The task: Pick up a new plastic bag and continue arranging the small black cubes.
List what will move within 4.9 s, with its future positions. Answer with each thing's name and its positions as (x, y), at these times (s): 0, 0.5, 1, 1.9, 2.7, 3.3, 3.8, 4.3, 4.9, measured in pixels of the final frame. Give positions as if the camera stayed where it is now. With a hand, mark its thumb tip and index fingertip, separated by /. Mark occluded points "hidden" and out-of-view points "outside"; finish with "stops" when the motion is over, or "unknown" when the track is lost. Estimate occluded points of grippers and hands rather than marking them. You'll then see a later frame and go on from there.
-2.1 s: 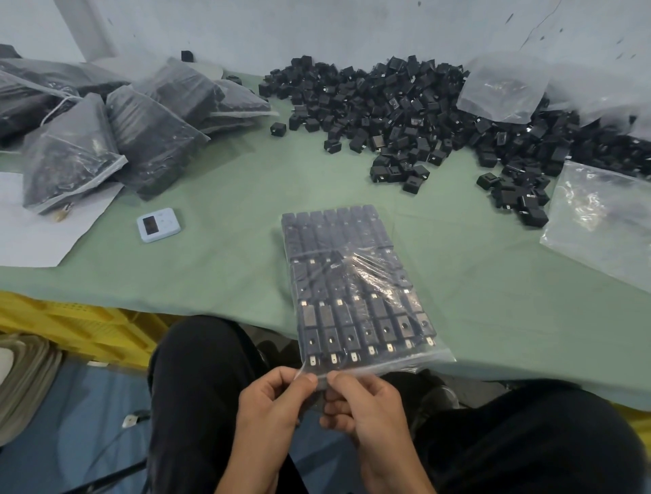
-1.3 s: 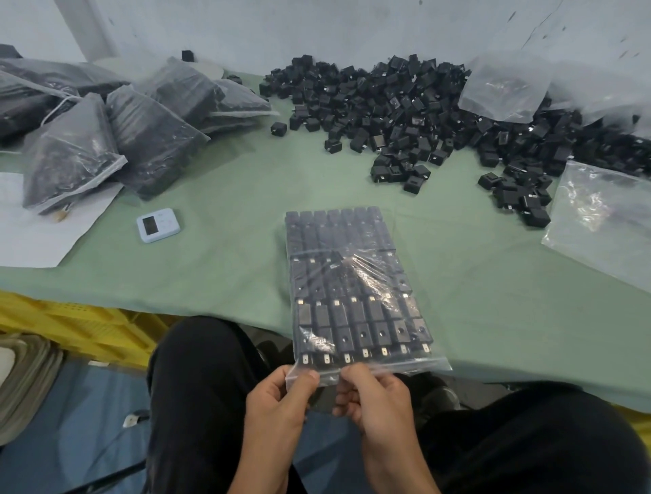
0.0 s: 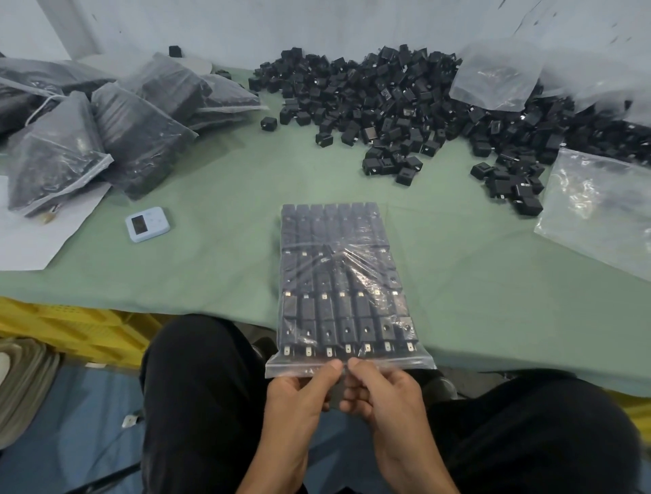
left hand: (337, 360)/(341, 362) (336, 359)/(342, 359) (345, 361)/(348, 362) (358, 362)/(358, 380) (351, 362)/(353, 380) (350, 362)/(354, 378) (348, 364)/(351, 379) (353, 362)/(355, 378) (357, 363)/(362, 376)
right hand: (346, 362)/(340, 372) (364, 357)/(362, 368) (383, 360)/(382, 369) (386, 361)/(384, 372) (414, 363)/(414, 374) (409, 361)/(414, 375) (409, 362)/(412, 376) (406, 360)/(407, 374) (402, 364)/(405, 376)

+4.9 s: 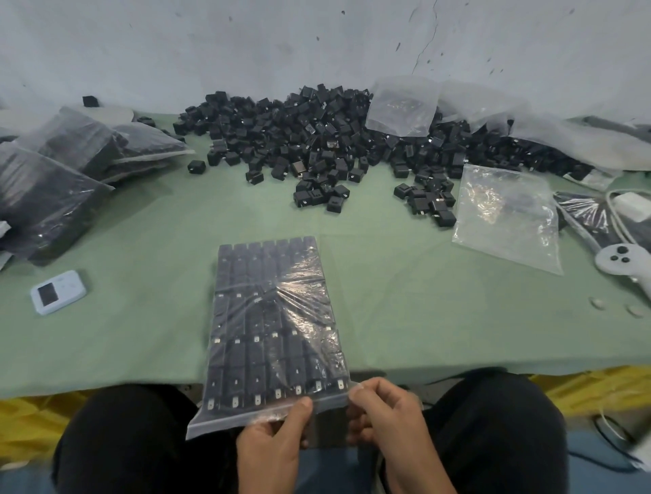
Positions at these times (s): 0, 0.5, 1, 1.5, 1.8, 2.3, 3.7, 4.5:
left hand: (305, 401)/(309, 414) (312, 402)/(318, 410) (306, 407)/(310, 405) (299, 401)/(304, 414) (313, 402)/(324, 415) (300, 407)/(306, 409) (248, 412)/(256, 421) (294, 410)/(299, 410)
right hand: (346, 394)/(348, 407) (320, 404)/(320, 407) (318, 406)/(315, 409) (333, 403)/(332, 409) (338, 401)/(334, 413) (324, 412)/(318, 415) (292, 404)/(285, 419) (319, 408)/(318, 418)

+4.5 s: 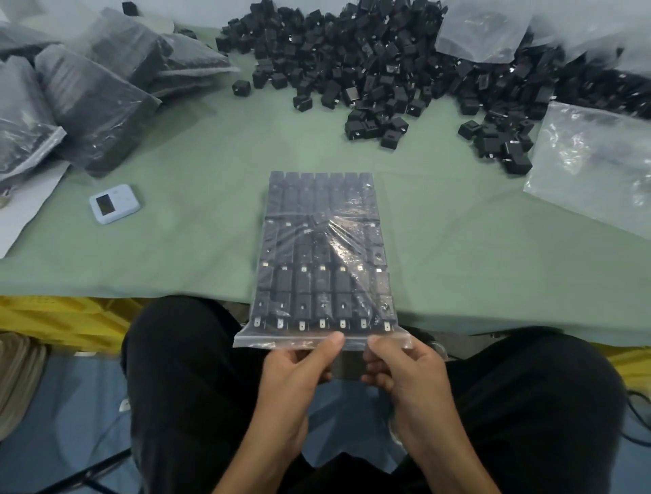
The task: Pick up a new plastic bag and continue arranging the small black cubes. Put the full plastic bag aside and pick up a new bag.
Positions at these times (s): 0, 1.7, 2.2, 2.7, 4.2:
clear zip bag filled with black cubes: (322, 253) (51, 25) stops
empty clear zip bag: (598, 166) (598, 166) hidden hidden (341, 90)

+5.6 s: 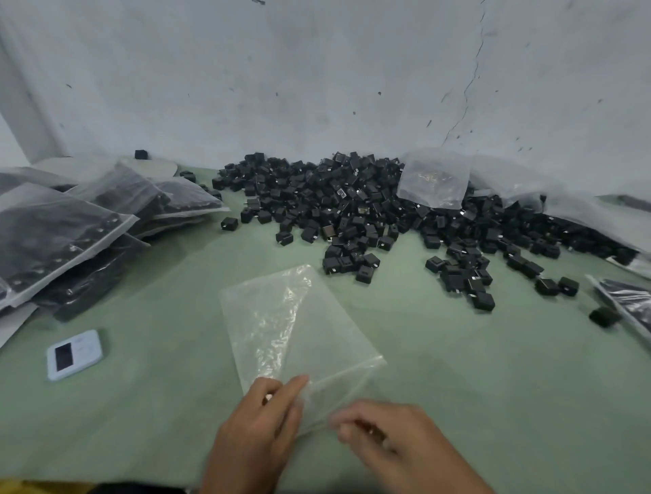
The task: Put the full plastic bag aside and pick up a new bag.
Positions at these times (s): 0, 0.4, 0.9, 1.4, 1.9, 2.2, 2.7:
empty clear zip bag: hidden (295, 341) (293, 340) (293, 340) (296, 340) (298, 337) (307, 325)
small black cube: (364, 275) (364, 276) (391, 293) (414, 320) (389, 336) (381, 337) (390, 313)

